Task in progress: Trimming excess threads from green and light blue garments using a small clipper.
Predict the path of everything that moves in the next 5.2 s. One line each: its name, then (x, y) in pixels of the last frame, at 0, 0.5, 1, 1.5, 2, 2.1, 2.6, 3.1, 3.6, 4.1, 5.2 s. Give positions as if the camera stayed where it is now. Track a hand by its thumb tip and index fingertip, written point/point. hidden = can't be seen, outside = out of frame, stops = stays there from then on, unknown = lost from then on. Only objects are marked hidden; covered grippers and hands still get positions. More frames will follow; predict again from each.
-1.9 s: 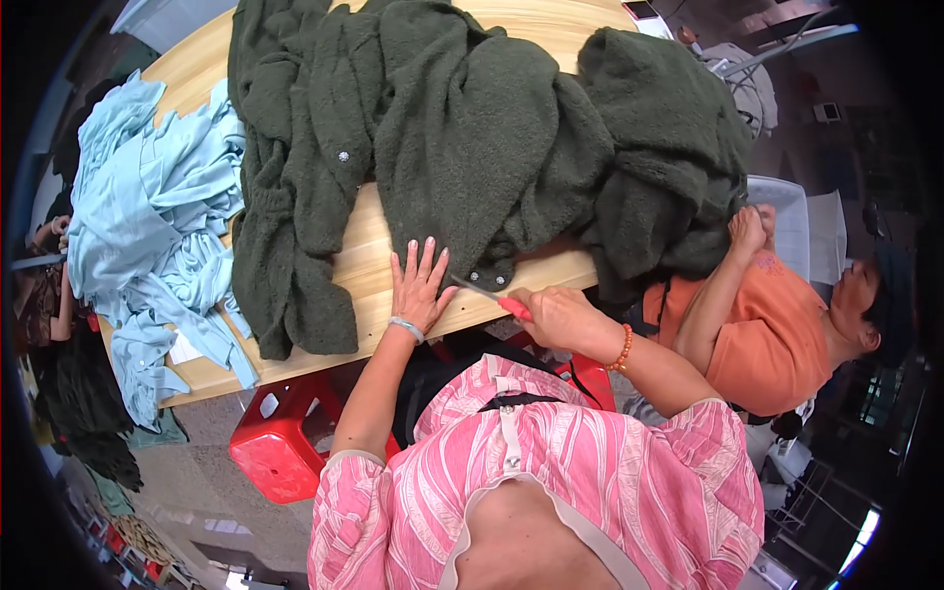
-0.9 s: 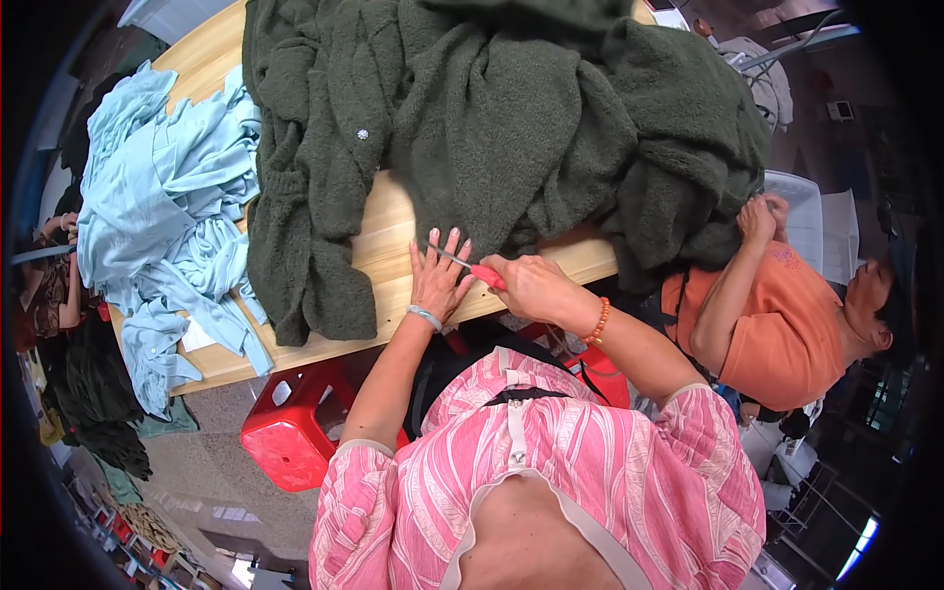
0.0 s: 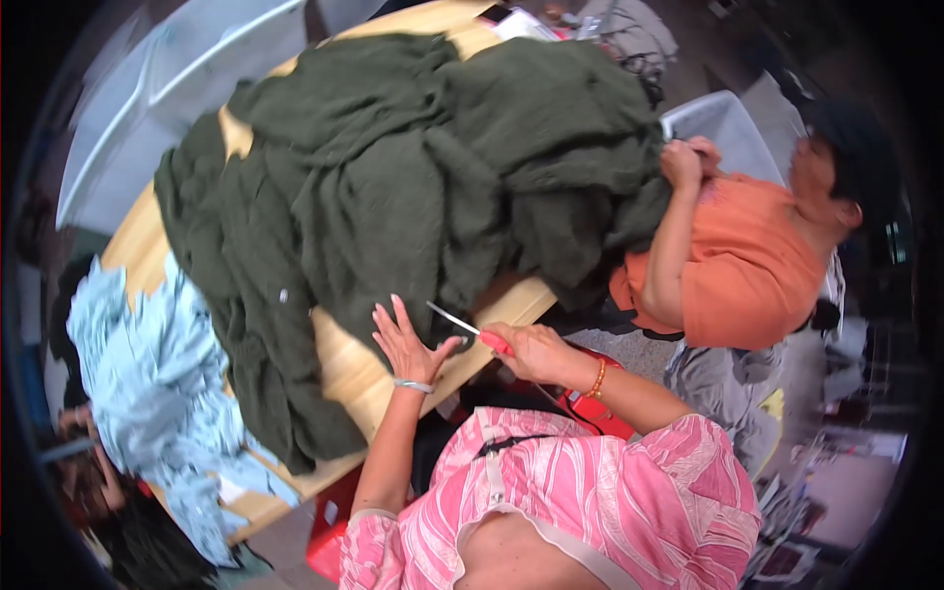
red-handled thread clipper: (481, 335) (554, 316) (569, 345) (500, 364) (478, 319) (470, 334) (427, 334) (442, 330) (446, 352) (445, 352) (401, 354)
dark green knit cardigan: (398, 229) (420, 215) (539, 131) (524, 159) stops
dark green knit cardigan: (265, 243) (265, 243) (265, 243) (279, 254) (305, 281) (308, 280) (304, 281) (309, 263) (318, 266) (314, 274) (324, 282)
left hand: (453, 340)/(393, 299) (419, 207)/(414, 162) (638, 75)/(602, 30) (298, 334)/(276, 337) (292, 334)/(297, 325) (297, 331)/(300, 320) (354, 312)/(357, 305) (375, 319)/(336, 296) (337, 335)/(336, 327) (353, 336)/(347, 327) (378, 357)/(369, 332)
right hand: (497, 354)/(491, 330) (562, 339)/(559, 315) (571, 367)/(570, 344) (515, 377)/(506, 355) (489, 337)/(481, 309) (483, 349)/(474, 322) (453, 346)/(445, 329) (466, 342)/(455, 322) (472, 357)/(459, 342) (469, 362)/(459, 350) (432, 363)/(430, 350)

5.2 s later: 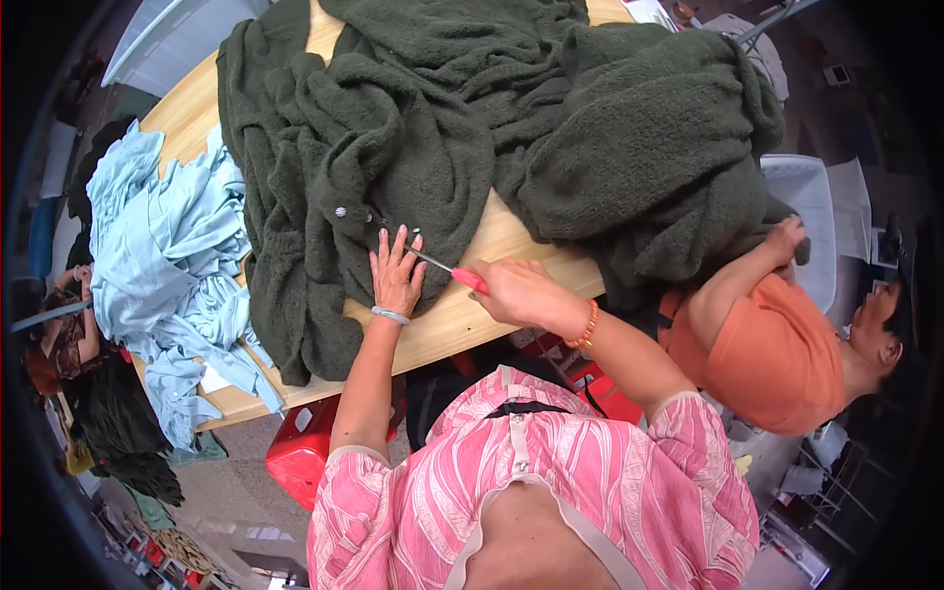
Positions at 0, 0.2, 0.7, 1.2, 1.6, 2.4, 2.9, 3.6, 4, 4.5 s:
red-handled thread clipper: (454, 273) (478, 271) (478, 269) (473, 279) (464, 263) (552, 249) (544, 243) (556, 254) (545, 240) (523, 247)
dark green knit cardigan: (398, 170) (397, 166) (398, 167) (394, 167) (398, 163) (385, 155) (342, 231) (371, 240) (348, 226) (335, 226)
left hand: (419, 265)/(420, 237) (420, 264)/(420, 238) (403, 232)/(384, 223) (398, 246)/(399, 237) (410, 239)/(394, 208) (432, 211)/(431, 190) (321, 336)/(328, 321) (309, 163)/(301, 157) (248, 235)/(230, 231) (329, 180)/(320, 168)
right hand: (484, 295)/(486, 280) (494, 288)/(501, 279) (496, 285)/(501, 273) (494, 292)/(495, 273) (486, 282)/(488, 268) (554, 275)/(558, 251) (546, 266)/(548, 242) (557, 278)/(559, 253) (549, 265)/(551, 241) (528, 269)/(529, 245)

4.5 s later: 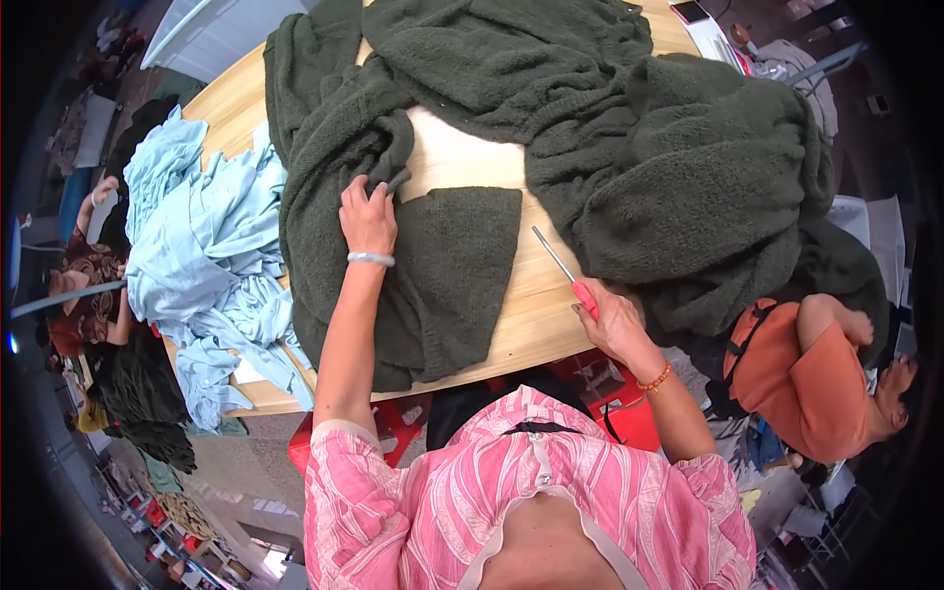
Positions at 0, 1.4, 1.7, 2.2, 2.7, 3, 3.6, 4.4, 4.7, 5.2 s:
red-handled thread clipper: (575, 283) (549, 259) (563, 281) (500, 288) (523, 292) (518, 272) (481, 239) (493, 198) (484, 197) (550, 273)
dark green knit cardigan: (391, 243) (408, 222) (400, 225) (399, 228) (407, 230) (397, 219) (394, 213) (400, 193) (397, 190) (396, 219)
left hand: (387, 197)/(378, 184) (499, 250)/(461, 217) (451, 194)/(444, 190) (426, 236)/(421, 232) (446, 192)/(416, 179) (427, 174)/(418, 171) (410, 192)/(409, 186) (426, 158)/(428, 154) (423, 160)/(424, 157) (334, 219)/(323, 211)
right hand: (578, 305)/(581, 282) (555, 286)/(555, 263) (567, 305)/(569, 282) (523, 310)/(527, 298) (540, 310)/(537, 292) (532, 293)/(532, 276) (499, 258)/(502, 245) (508, 224)/(512, 209) (499, 217)/(506, 205) (559, 295)/(561, 278)

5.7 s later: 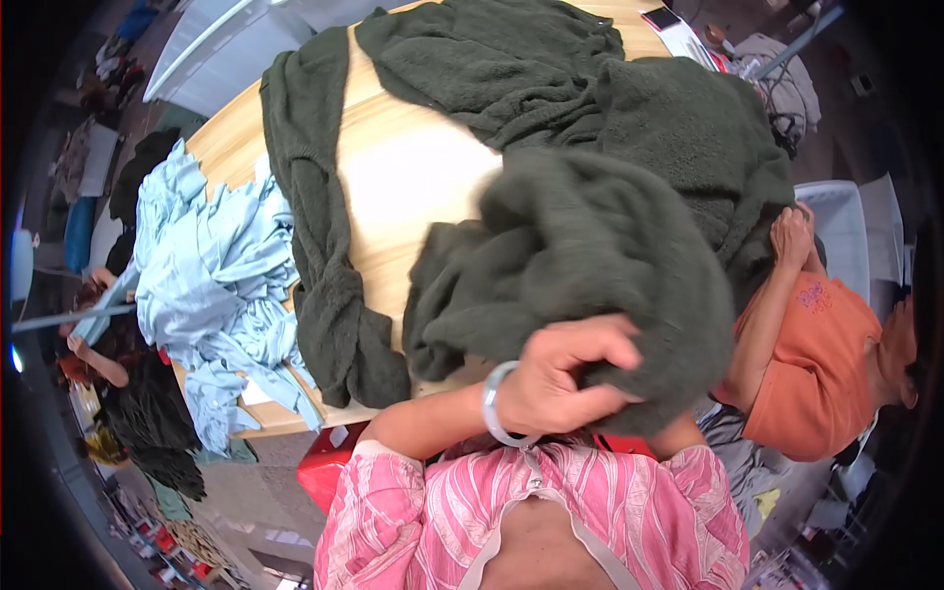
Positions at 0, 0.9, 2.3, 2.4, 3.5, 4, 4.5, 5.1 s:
red-handled thread clipper: (545, 291) (567, 299) (496, 315) (494, 315) (491, 310) (453, 288) (445, 273) (464, 260)
dark green knit cardigan: (568, 280) (515, 242) (529, 222) stops
dark green knit cardigan: (317, 236) (317, 236) (361, 224) (362, 221) (370, 224) (371, 218) (362, 206) (346, 183)
left hand: (618, 400)/(621, 373) (508, 285)/(521, 256) (413, 260)/(420, 251) (419, 261)/(428, 253) (394, 283)/(400, 283) (390, 241)/(392, 237) (406, 242)/(390, 237) (392, 247)/(381, 246)
right hand: (552, 362)/(541, 333) (568, 325)/(570, 296) (512, 334)/(501, 303) (512, 333)/(503, 304) (511, 330)/(499, 300) (470, 310)/(462, 281) (457, 291)/(449, 260) (472, 285)/(470, 257)

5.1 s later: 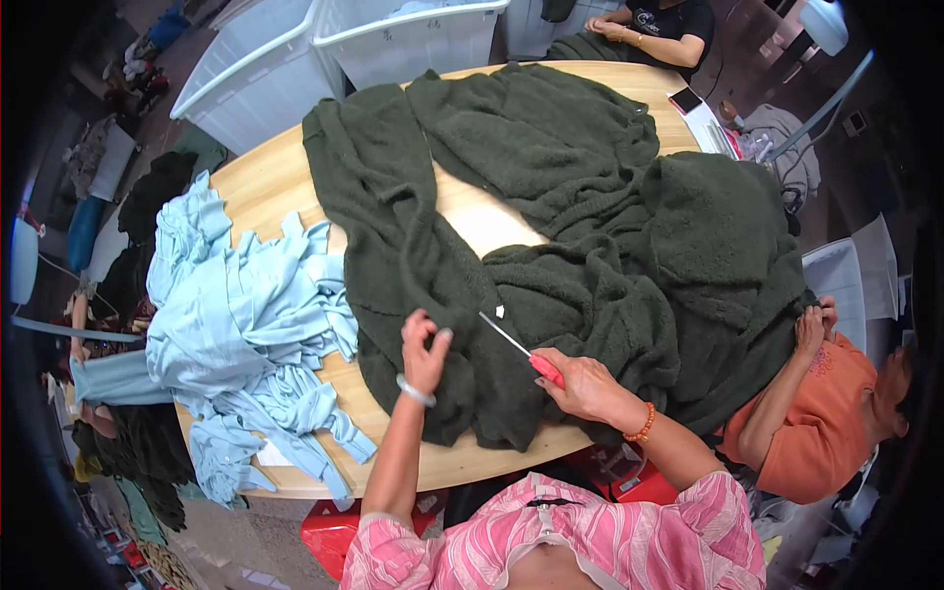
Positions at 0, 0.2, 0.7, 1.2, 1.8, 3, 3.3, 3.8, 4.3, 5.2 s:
red-handled thread clipper: (533, 358) (540, 339) (558, 364) (573, 379) (494, 350) (499, 364) (502, 361) (497, 336) (499, 357) (554, 432)
dark green knit cardigan: (410, 273) (411, 284) (422, 310) (430, 317) (422, 317) (416, 308) (410, 306) (412, 289) (410, 298) (398, 303)
left hand: (448, 338)/(436, 336) (503, 452)/(496, 446) (381, 328)/(374, 334) (462, 334)/(460, 322) (471, 349)/(470, 346) (436, 316)/(434, 310) (422, 318)/(419, 307) (427, 270)/(424, 264) (421, 298)/(422, 291) (467, 413)/(457, 369)
right hand: (542, 383)/(539, 356) (546, 369)/(545, 341) (565, 387)/(563, 360) (580, 401)/(577, 373) (512, 372)/(512, 353) (514, 388)/(511, 364) (518, 384)/(510, 360) (511, 359)/(509, 337) (512, 380)/(508, 356) (569, 448)/(561, 430)

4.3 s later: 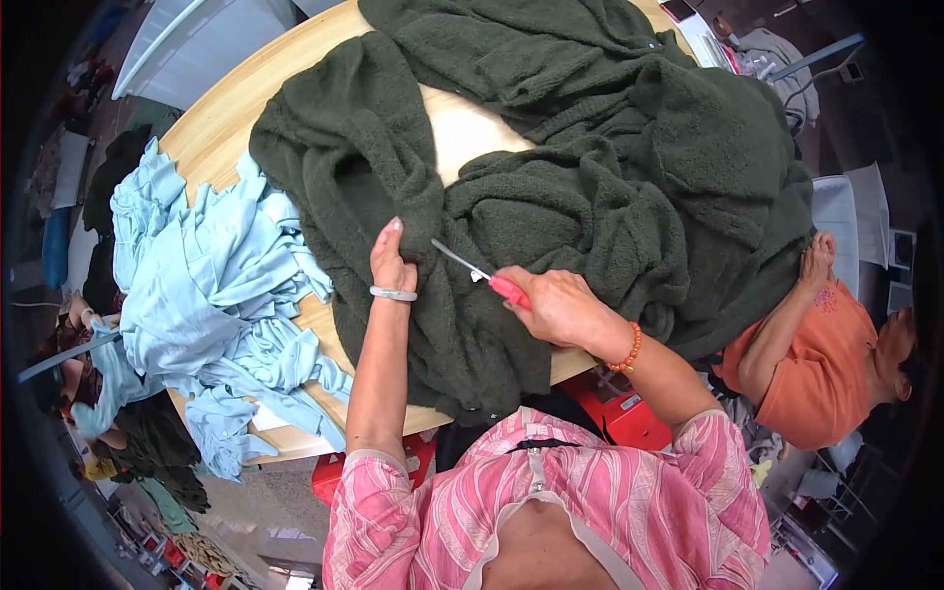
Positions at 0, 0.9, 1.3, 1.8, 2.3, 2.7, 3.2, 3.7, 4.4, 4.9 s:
red-handled thread clipper: (493, 282) (560, 364) (683, 336) (723, 296) (671, 242) (663, 263) (664, 253) (674, 272) (655, 269) (569, 330)
dark green knit cardigan: (386, 221) (374, 229) (512, 239) (539, 217) (553, 255) stops
dark green knit cardigan: (512, 62) (512, 62) (512, 62) (512, 62) (512, 62) (541, 8) (376, 90) (339, 115) (339, 151) (339, 151)
left hand: (398, 221)/(398, 213) (461, 343)/(445, 295) (564, 294)/(554, 239) (604, 235)/(613, 208) (584, 84)/(606, 31) (509, 54)/(531, 31) (313, 169)/(334, 143) (445, 194)/(421, 130) (390, 403)/(387, 373) (372, 274)/(348, 247)
right hand: (510, 308)/(504, 280) (578, 381)/(568, 360) (668, 357)/(680, 322) (705, 318)/(731, 276) (670, 257)/(670, 240) (664, 272)/(661, 266) (658, 266)/(662, 250) (660, 290)/(677, 257) (646, 290)/(659, 254) (574, 349)/(576, 307)

